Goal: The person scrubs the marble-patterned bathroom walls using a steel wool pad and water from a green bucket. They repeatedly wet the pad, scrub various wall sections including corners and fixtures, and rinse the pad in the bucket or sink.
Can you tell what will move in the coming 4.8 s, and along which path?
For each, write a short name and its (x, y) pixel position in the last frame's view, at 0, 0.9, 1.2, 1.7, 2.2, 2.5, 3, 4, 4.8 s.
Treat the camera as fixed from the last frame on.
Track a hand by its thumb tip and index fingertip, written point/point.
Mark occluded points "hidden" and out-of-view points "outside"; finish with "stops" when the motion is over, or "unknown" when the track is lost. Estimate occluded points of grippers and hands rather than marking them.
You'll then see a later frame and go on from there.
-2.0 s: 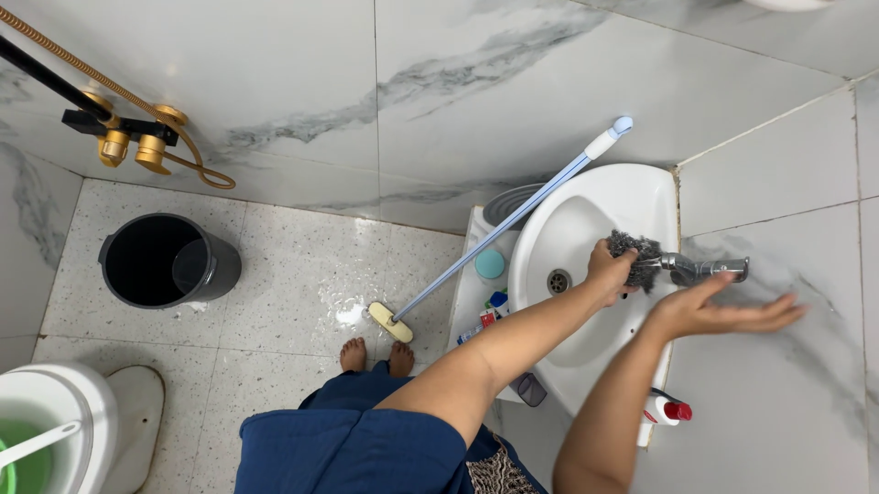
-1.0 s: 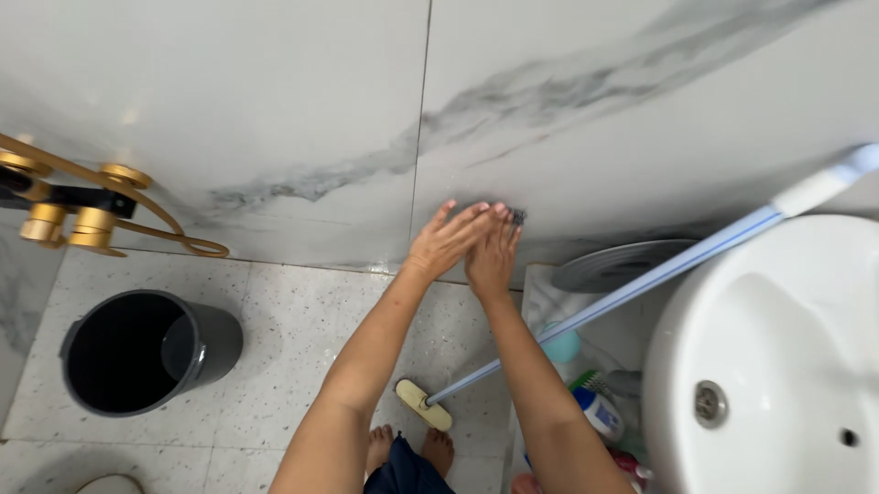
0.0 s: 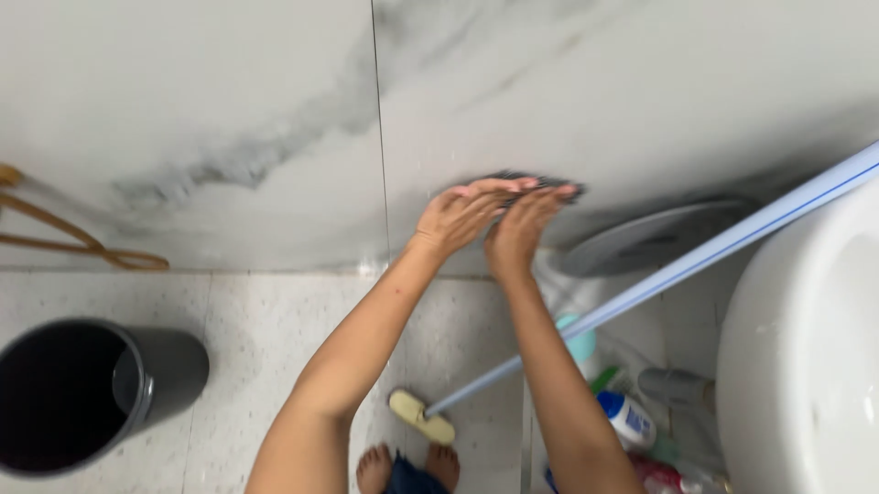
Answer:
gray steel wool pad: (529, 189) (518, 50) (424, 228) (451, 104) (600, 131) (560, 212) outside (609, 77) hidden
left hand: (506, 203)/(532, 184) (426, 111)/(442, 75) (399, 244)/(401, 215) (406, 158)/(409, 126) (540, 174)/(554, 145) (522, 217)/(557, 211) (696, 138)/(766, 113) (538, 131)/(568, 77) unknown
right hand: (506, 204)/(551, 182) (515, 135)/(512, 91) (435, 246)/(428, 222) (420, 171)/(451, 126) (559, 174)/(612, 142) (539, 225)/(576, 204) (685, 143)/(775, 133) (526, 124)/(635, 67) unknown

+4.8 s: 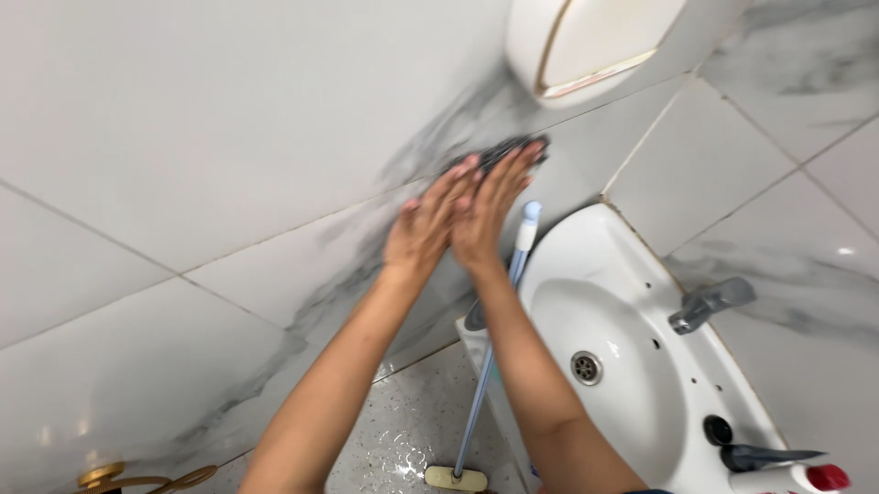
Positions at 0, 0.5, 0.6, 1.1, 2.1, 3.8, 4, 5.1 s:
gray steel wool pad: (500, 155) (627, 90) (505, 119) (707, 40) outside hidden (68, 223) (18, 374)
left hand: (468, 197)/(480, 167) (529, 164)/(563, 118) (467, 193)/(483, 139) (603, 142)/(647, 62) unknown
right hand: (468, 203)/(522, 151) (567, 146)/(615, 92) (473, 181)/(528, 114) (666, 63)/(717, 21) unknown

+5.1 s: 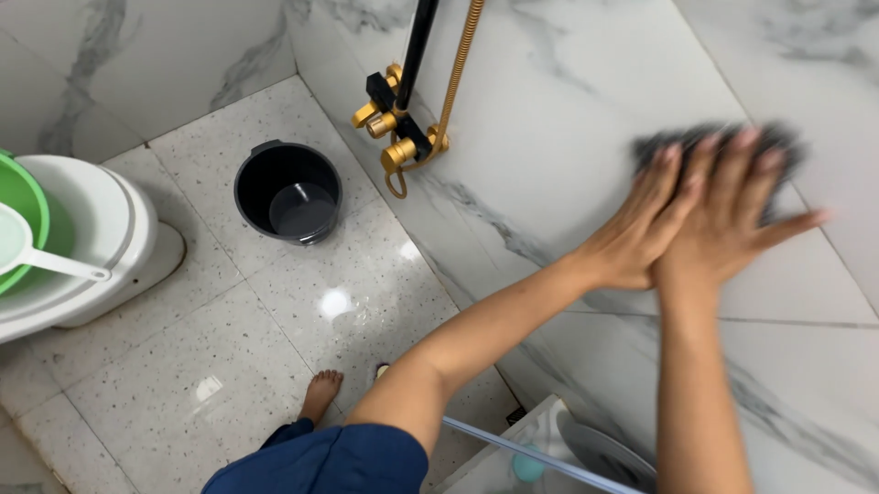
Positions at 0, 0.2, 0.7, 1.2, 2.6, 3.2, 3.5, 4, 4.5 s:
gray steel wool pad: (717, 154) (570, 110) (519, 240) (453, 182) (433, 160) (504, 172) (523, 287) (484, 226) (480, 271)
white plastic water dipper: (16, 247) (16, 247) (16, 247) (16, 247) (16, 247) (16, 247) (16, 247) (16, 247) outside
left hand: (696, 259)/(688, 179) (603, 209)/(545, 137) (527, 290)/(501, 237) (473, 227)/(444, 180) (453, 201)/(422, 156) (525, 253)/(500, 185) (444, 340)/(461, 299) (275, 270)/(257, 257) (17, 242)/(25, 279)
right hand: (662, 186)/(706, 146) (564, 156)/(564, 100) (513, 256)/(513, 231) (459, 215)/(442, 182) (434, 177)/(418, 150) (501, 199)/(504, 175) (528, 307)/(513, 282) (482, 242)/(474, 222) (473, 292)/(468, 276)

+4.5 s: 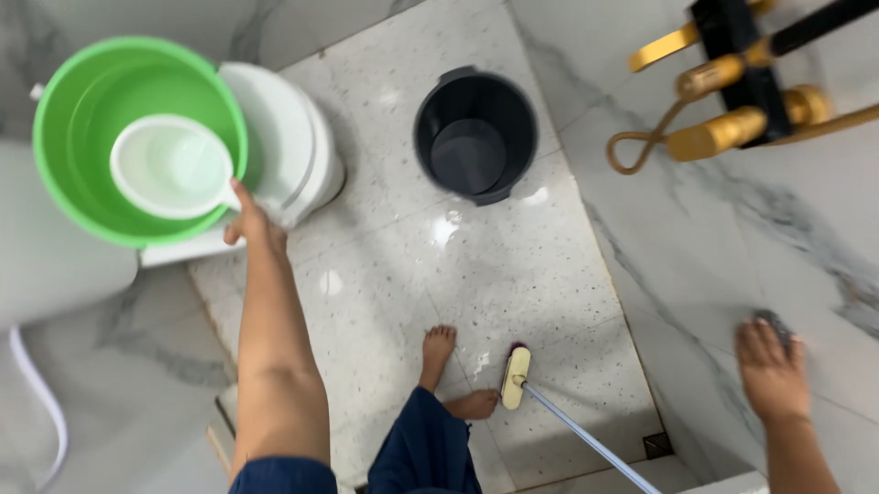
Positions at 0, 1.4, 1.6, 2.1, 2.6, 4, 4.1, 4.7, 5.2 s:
gray steel wool pad: (771, 329) (710, 322) (787, 341) (730, 380) (662, 404) (676, 438) (678, 441) (655, 429) (748, 484)
white plastic water dipper: (176, 167) (672, 309) (791, 358) (716, 368) (638, 378) (650, 420) (653, 418) (663, 439) (739, 475)
left hand: (229, 180)/(232, 216) (624, 374)/(619, 348) (736, 412)/(705, 399) (788, 368)/(775, 368) (727, 325)/(738, 323) (875, 419)/outside (695, 392)/(712, 396) (755, 442)/(759, 440) (745, 470)/(763, 421)
right hand: (750, 357)/(740, 328) (698, 330)/(721, 304) (765, 357)/(771, 350) (732, 410)/(734, 392) (653, 420)/(652, 405) (663, 456)/(662, 446) (663, 459)/(667, 444) (673, 473)/(673, 464) outside

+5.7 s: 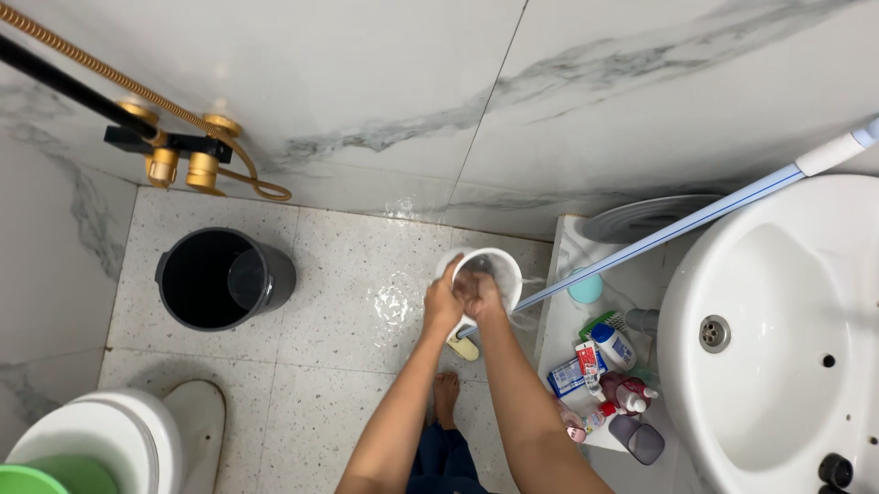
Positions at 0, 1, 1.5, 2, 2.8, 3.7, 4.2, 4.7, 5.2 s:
gray steel wool pad: (474, 274) (522, 268) (529, 284) (518, 285) (394, 289) (302, 304) (282, 294) (246, 254) (311, 250)
white plastic water dipper: (483, 285) (523, 281) (534, 289) (525, 291) (403, 291) (309, 303) (296, 301) (251, 249) (290, 252)
left hand: (454, 289)/(459, 254) (494, 293)/(496, 256) (509, 294)/(508, 258) (499, 301)/(497, 266) (385, 314)/(367, 281) (300, 332)/(272, 303) (276, 327)/(254, 292) (226, 276)/(205, 243) (259, 274)/(245, 234)
right hand: (469, 268)/(461, 269) (519, 273)/(509, 268) (578, 238)/(572, 235) (597, 228)/(581, 208) (428, 159)/(409, 156) (205, 101)/(162, 89) (315, 282)/(303, 288) outside (307, 267)/(298, 256)

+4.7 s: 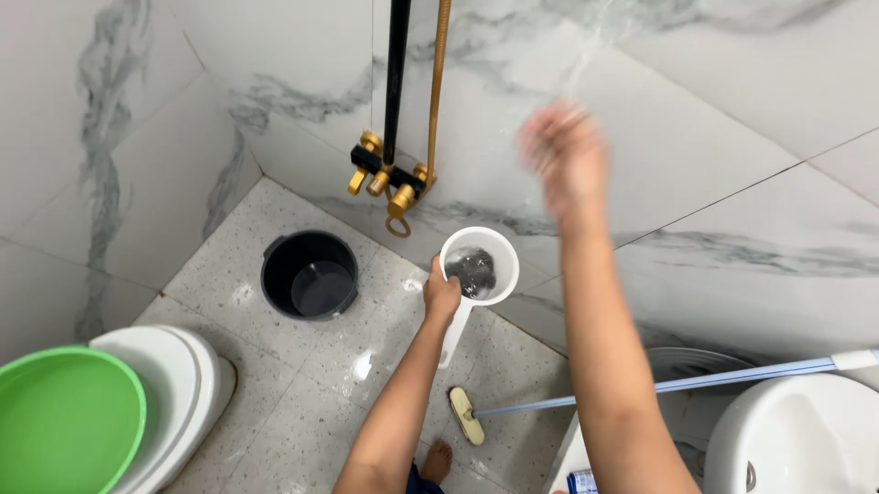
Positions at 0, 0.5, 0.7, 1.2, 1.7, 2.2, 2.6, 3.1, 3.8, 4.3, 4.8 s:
gray steel wool pad: (471, 270) (476, 286) (521, 243) (540, 184) (484, 19) (465, 237) (483, 330) (555, 326) (634, 322) (488, 257) (550, 296)
white plastic water dipper: (477, 269) (496, 281) (501, 275) (482, 278) (454, 249) (427, 286) (497, 314) (532, 328) (516, 335) (454, 314) (434, 296)
left hand: (452, 279)/(444, 253) (470, 287)/(468, 257) (475, 282)/(472, 256) (458, 287)/(451, 261) (432, 266)/(421, 241) (407, 299)/(395, 269) (472, 321)/(470, 288) (508, 335)/(505, 304) (497, 340)/(492, 315) (440, 326)/(433, 305) (419, 306)/(411, 286)
right hand: (569, 115)/(552, 119) (470, 297)/(464, 287) (534, 257)/(524, 238) (537, 188)/(525, 171) (484, 54)/(473, 27) (480, 254)/(465, 239) (468, 319)/(462, 311) unknown

